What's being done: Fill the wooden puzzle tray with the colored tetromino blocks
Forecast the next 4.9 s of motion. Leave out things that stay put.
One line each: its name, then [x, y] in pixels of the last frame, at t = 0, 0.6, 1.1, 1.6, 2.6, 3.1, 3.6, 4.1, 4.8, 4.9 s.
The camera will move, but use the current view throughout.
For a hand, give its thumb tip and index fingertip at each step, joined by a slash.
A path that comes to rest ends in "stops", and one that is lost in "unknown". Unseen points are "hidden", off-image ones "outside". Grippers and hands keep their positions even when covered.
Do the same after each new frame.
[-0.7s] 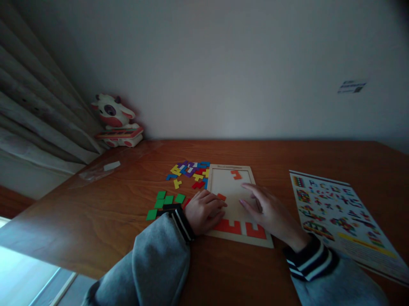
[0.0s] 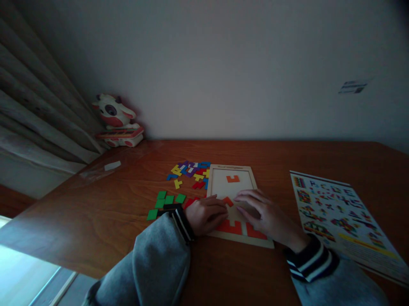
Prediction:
orange U-shaped block: [233, 179] [233, 179] [233, 179] [236, 187] [240, 197] [231, 182] stops
orange U-shaped block: [227, 201] [228, 203] [226, 200] [222, 195] [221, 194] [219, 175] stops
left hand: [226, 218]/[230, 217] [228, 222]/[233, 209] [228, 221]/[231, 207] [227, 219]/[228, 205] [227, 215]/[227, 200] [224, 212]/[224, 200] [201, 194]/[202, 185] [201, 195]/[204, 188] [190, 195]/[198, 190] [189, 194]/[197, 189]
right hand: [240, 208]/[233, 202] [240, 209]/[233, 207] [240, 197]/[232, 188] [239, 198]/[233, 191] [242, 200]/[240, 200] [243, 198]/[239, 198] [243, 199]/[239, 198] [251, 195]/[244, 192] stops

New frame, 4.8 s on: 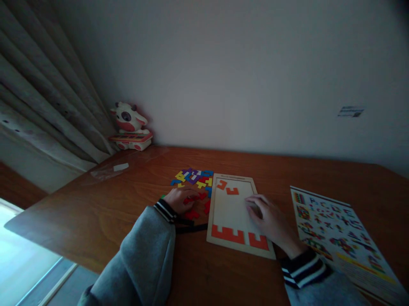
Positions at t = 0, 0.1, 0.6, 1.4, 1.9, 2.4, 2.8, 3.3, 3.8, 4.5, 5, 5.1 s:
red zigzag block: hidden hidden hidden hidden hidden [218, 211] [220, 210] [220, 223] [220, 227] hidden hidden hidden
red zigzag block: hidden hidden hidden hidden [237, 215] [236, 214] [235, 210] [235, 211] [250, 204] [255, 204] [261, 201] [261, 198]
left hand: [192, 202]/[200, 198] [192, 201]/[200, 196] [206, 198]/[208, 196] [203, 196]/[209, 194] [230, 221]/[233, 217] [225, 213]/[228, 209] [222, 210]/[222, 203] [222, 217]/[220, 214] [223, 224]/[223, 219] [226, 243]/[233, 235] [227, 251]/[235, 249] [227, 253]/[236, 247]
right hand: [249, 207]/[245, 203] [249, 207]/[245, 202] [249, 208]/[245, 204] [248, 208]/[244, 203] [234, 217]/[229, 213] [241, 209]/[239, 206] [241, 211]/[237, 204] [239, 212]/[238, 210] [251, 203]/[248, 194] [257, 200]/[255, 200] [261, 196]/[259, 193] [262, 196]/[260, 191]

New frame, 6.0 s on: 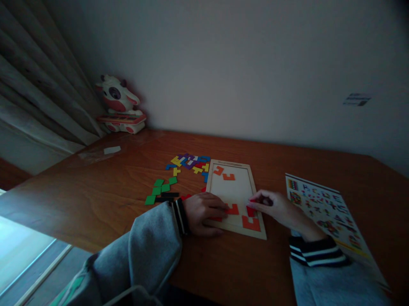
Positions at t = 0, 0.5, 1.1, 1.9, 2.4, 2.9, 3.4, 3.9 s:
red zigzag block: hidden hidden hidden hidden [200, 194] [191, 193] [198, 191] [197, 191]
orange U-shaped block: [232, 210] [233, 217] [231, 222] stops
left hand: [223, 236]/[229, 220] [223, 235]/[229, 224] [214, 204]/[219, 199] [210, 206]/[216, 195] [202, 200]/[209, 191] [195, 198]/[198, 191] [200, 196]/[204, 188] [198, 195]/[201, 188]
right hand: [249, 204]/[251, 205] [248, 214]/[252, 210] [248, 197]/[252, 205] [227, 210]/[231, 204] [233, 203]/[232, 201] [235, 201]/[234, 199] stops

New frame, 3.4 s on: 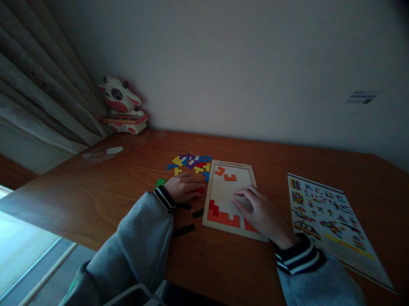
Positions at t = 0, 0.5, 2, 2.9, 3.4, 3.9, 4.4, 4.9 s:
red zigzag block: [199, 190] [198, 190] [195, 192] [225, 205] [226, 204] [228, 207] [227, 210] [228, 210]
left hand: [200, 195]/[204, 187] [198, 194]/[201, 187] [203, 196]/[205, 190] [225, 214]/[231, 202] [220, 208]/[222, 204] [220, 210]/[221, 207] [219, 209]/[221, 207] [203, 195]/[209, 190]
right hand: [235, 201]/[235, 197] [235, 200]/[235, 197] [235, 201]/[235, 198] [225, 205]/[223, 195] [229, 204]/[228, 206] [229, 205]/[232, 208] [229, 202]/[233, 210] [230, 196]/[231, 195]

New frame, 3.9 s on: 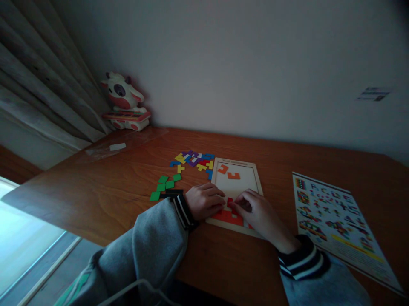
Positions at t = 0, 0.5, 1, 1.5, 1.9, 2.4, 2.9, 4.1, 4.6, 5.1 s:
orange U-shaped block: [234, 177] [234, 177] [234, 177] [233, 179] [235, 190] [237, 189] [237, 189] [245, 177] [247, 168] [247, 168]
red zigzag block: hidden hidden hidden [191, 189] [196, 182] [221, 182] [230, 190] [247, 176] [251, 170] [251, 170]
left hand: [224, 207]/[225, 204] [223, 207]/[225, 205] [206, 193]/[213, 187] [196, 192]/[203, 188] [202, 186]/[206, 181] [229, 183]/[227, 183] [220, 196]/[234, 189] [218, 191]/[227, 192] stops
right hand: [232, 203]/[236, 206] [233, 200]/[237, 208] [234, 194]/[235, 193] [231, 192]/[227, 185] [233, 195]/[231, 185] [235, 193]/[232, 181] [237, 193]/[233, 183] [246, 187]/[241, 185] [240, 186]/[240, 182] [241, 186]/[242, 181]

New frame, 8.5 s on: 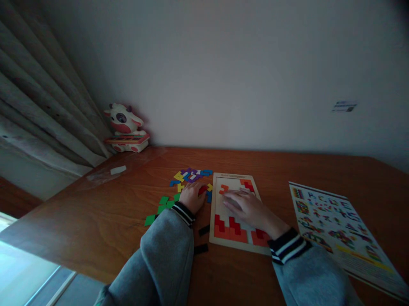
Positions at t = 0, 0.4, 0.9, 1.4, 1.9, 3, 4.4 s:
orange U-shaped block: [224, 190] [230, 196] [230, 198] [230, 200] [231, 202] [229, 199] [227, 196]
red zigzag block: [203, 190] [205, 190] [204, 190] [204, 189] [211, 195] hidden [226, 204]
left hand: [204, 191]/[207, 186] [206, 195]/[208, 186] [204, 195]/[207, 187] [206, 193]/[207, 185] [219, 197]/[216, 194] [226, 210]/[229, 197] [220, 209]/[231, 201]
right hand: [226, 204]/[222, 197] [233, 211]/[227, 201] [234, 209]/[230, 202] [234, 210]/[231, 208] [234, 208]/[229, 200] [242, 204]/[237, 203] [234, 207]/[229, 203]

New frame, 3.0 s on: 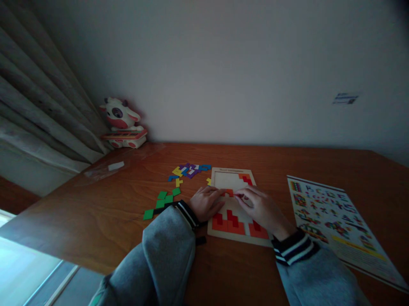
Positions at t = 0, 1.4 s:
right hand: [240, 197]/[235, 197] [232, 201]/[227, 197]

